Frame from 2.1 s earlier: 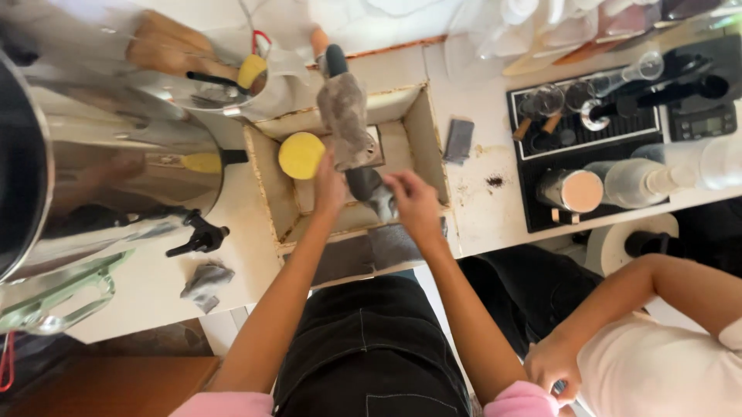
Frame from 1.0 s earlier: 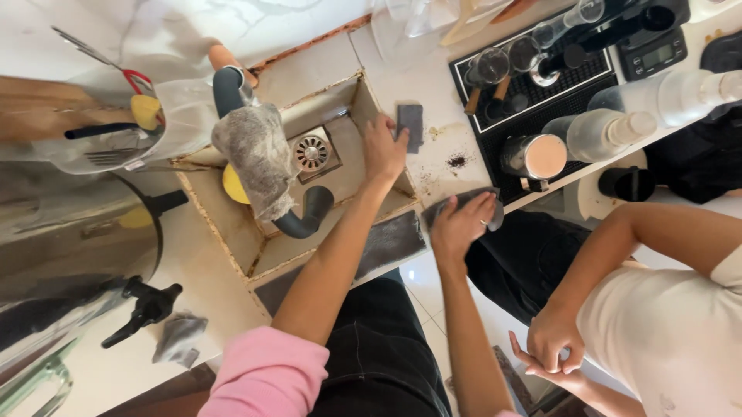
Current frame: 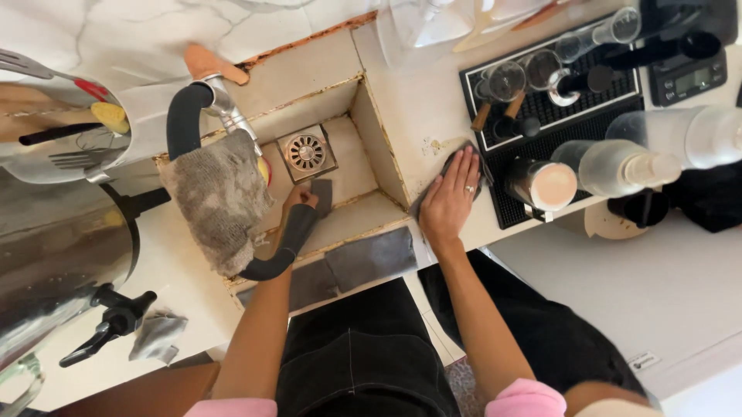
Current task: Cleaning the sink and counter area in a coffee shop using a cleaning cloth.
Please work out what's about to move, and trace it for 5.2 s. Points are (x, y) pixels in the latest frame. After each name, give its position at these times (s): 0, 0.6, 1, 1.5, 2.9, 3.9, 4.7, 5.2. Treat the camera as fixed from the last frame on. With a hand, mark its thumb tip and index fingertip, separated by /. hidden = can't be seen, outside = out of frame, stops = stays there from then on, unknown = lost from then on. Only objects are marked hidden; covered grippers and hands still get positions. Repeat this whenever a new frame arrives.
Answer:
gray cleaning cloth: (452, 181) (392, 169) (366, 175) (318, 218) (258, 242) (257, 231) (258, 235) (259, 242)
dark gray rectangular scouring pad: (321, 196) (310, 211) stops
left hand: (315, 197)/(309, 195) (292, 212)/(288, 207) (283, 202)/(280, 195) (219, 198)/(230, 180) (274, 245)/(250, 222) (284, 237)/(268, 213) (280, 229)/(274, 217) (278, 243)/(272, 230)
right hand: (440, 177)/(461, 151) (390, 186)/(371, 155) (369, 196)/(346, 172) (335, 205)/(323, 191) (258, 253)/(253, 240) (256, 241)/(242, 224) (258, 245)/(239, 239) (254, 250)/(249, 244)

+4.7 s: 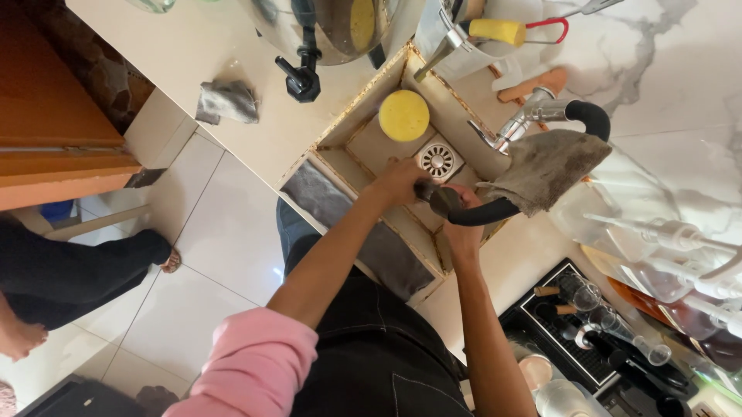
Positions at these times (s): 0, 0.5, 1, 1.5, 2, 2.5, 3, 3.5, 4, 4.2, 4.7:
gray cleaning cloth: (425, 190) (419, 194) (420, 193) (409, 183) (432, 181) (415, 178) (425, 197) (413, 198) (419, 184) stops
left hand: (422, 196)/(428, 186) (404, 200)/(411, 190) (411, 193)/(419, 192) (416, 196)/(420, 187) (382, 159)/(386, 146) (403, 179)/(403, 180) (430, 197)/(435, 191) (414, 182)/(410, 178) (408, 193)/(401, 185) (401, 184)/(381, 186) (420, 189)/(414, 188)
right hand: (444, 202)/(443, 188) (447, 205)/(447, 198) (442, 213)/(443, 198) (432, 182)/(421, 192) (434, 171)/(428, 171) (421, 170)/(415, 171) (428, 222)/(436, 202) (430, 206)/(431, 201) (455, 195)/(458, 197) (480, 198)/(478, 190) (426, 201)/(433, 185)

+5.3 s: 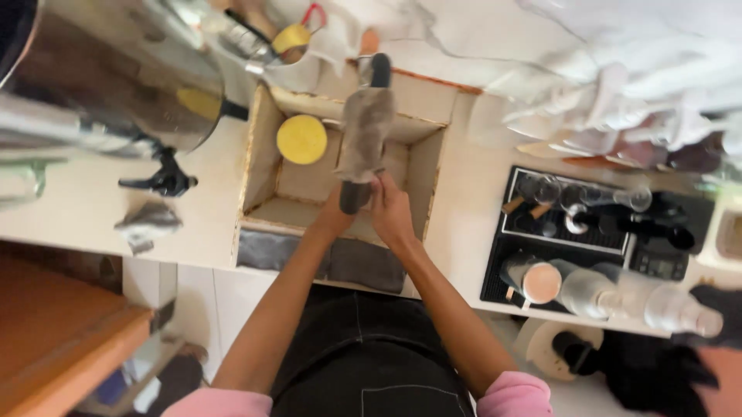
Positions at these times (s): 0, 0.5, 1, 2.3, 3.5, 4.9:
gray cleaning cloth: (352, 200) (367, 206) (325, 205) hidden (449, 294) (433, 149)
left hand: (363, 195)/(367, 179) (364, 193)/(370, 179) (333, 188)/(335, 175) (315, 202)/(323, 206) (295, 201)/(300, 189) (334, 218)/(339, 219)
right hand: (374, 180)/(372, 183) (403, 215)/(386, 221) (352, 185)/(325, 185) (341, 205)/(328, 207) (431, 296)/(466, 282) (419, 174)/(432, 141)

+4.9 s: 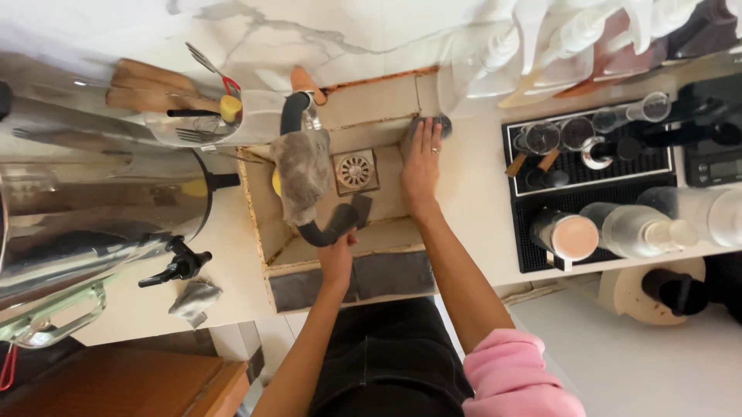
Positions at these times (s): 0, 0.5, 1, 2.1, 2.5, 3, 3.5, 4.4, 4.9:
gray cleaning cloth: (428, 130) (355, 109) (365, 67) (320, 30) (391, 81) (413, 75) (334, 26) (314, 21) (408, 58)
left hand: (343, 225)/(349, 225) (298, 235)/(302, 230) (291, 236)/(295, 229) (298, 234)/(301, 229) (293, 227)/(298, 222) (294, 221)/(299, 218) (294, 224)/(301, 220) (299, 223)/(304, 215) (293, 240)/(298, 235)
right hand: (420, 160)/(423, 122) (360, 127)/(356, 99) (366, 69)/(375, 75) (331, 32)/(343, 19) (400, 78)/(403, 72) (417, 67)/(427, 64) (341, 31)/(353, 15) (318, 25)/(320, 27) (404, 63)/(414, 50)

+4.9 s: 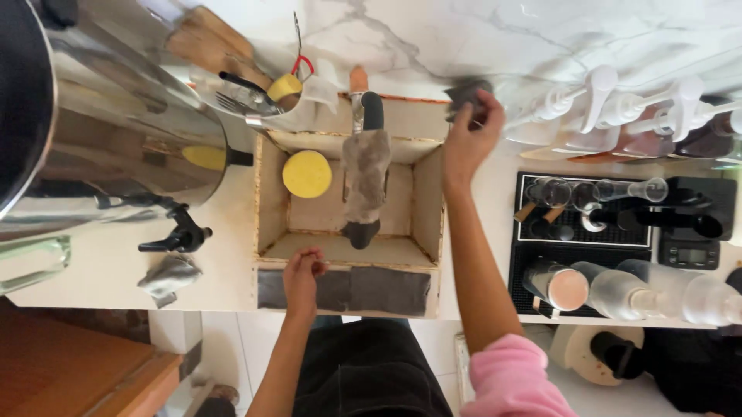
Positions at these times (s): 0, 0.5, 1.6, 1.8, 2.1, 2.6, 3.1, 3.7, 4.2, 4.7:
gray cleaning cloth: (468, 98) (389, 115) (351, 221) (344, 241) (364, 231) (346, 248) hidden hidden hidden hidden
left hand: (310, 256)/(317, 251) (304, 252)/(310, 244) (288, 175)/(302, 182) (317, 204)/(335, 203) (351, 222)/(360, 209) (362, 181)/(354, 156) (338, 214)/(361, 222) (360, 224)/(364, 215) (357, 223)/(349, 212) (355, 248)/(353, 239)
right hand: (464, 102)/(475, 93) (377, 134)/(383, 109) (337, 244)/(342, 230) (352, 233)/(355, 226) (374, 241)/(369, 221) (367, 265)/(376, 258) (344, 237)/(344, 226) (381, 204)/(371, 208) (374, 217)/(353, 214) (347, 238)/(344, 230)

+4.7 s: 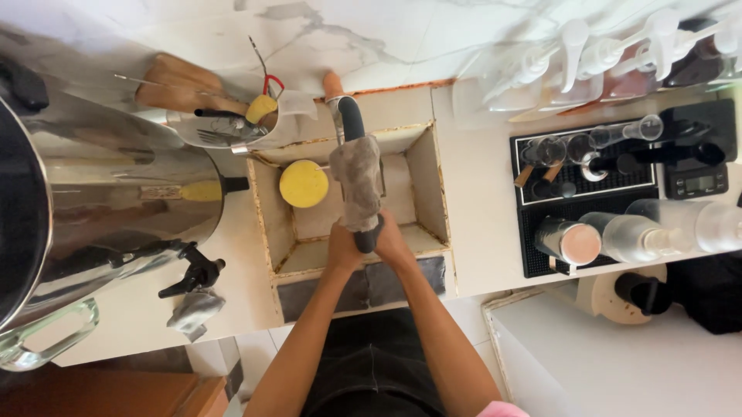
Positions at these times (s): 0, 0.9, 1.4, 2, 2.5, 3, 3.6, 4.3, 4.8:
gray cleaning cloth: hidden (393, 127) (359, 126) (376, 189) (387, 231) hidden hidden (420, 202) (432, 202)
black flexible faucet: (357, 180) (357, 180) (357, 180) (357, 180) (357, 180) (357, 180) (390, 190) (386, 173) (390, 172)
left hand: (368, 231)/(366, 222) (358, 233)/(361, 217) (362, 234)/(361, 211) (363, 204)/(370, 186) (390, 169)/(383, 133) (391, 196)/(394, 189) (388, 187)/(388, 186) (375, 145)/(381, 157) (429, 149)/(433, 118)
right hand: (359, 222)/(356, 214) (376, 130)/(396, 104) (360, 149)/(354, 121) (376, 237)/(370, 235) (382, 220)/(372, 227) (376, 201)/(362, 208) (408, 165)/(392, 182) (396, 192)/(393, 198) (408, 194)/(409, 198)

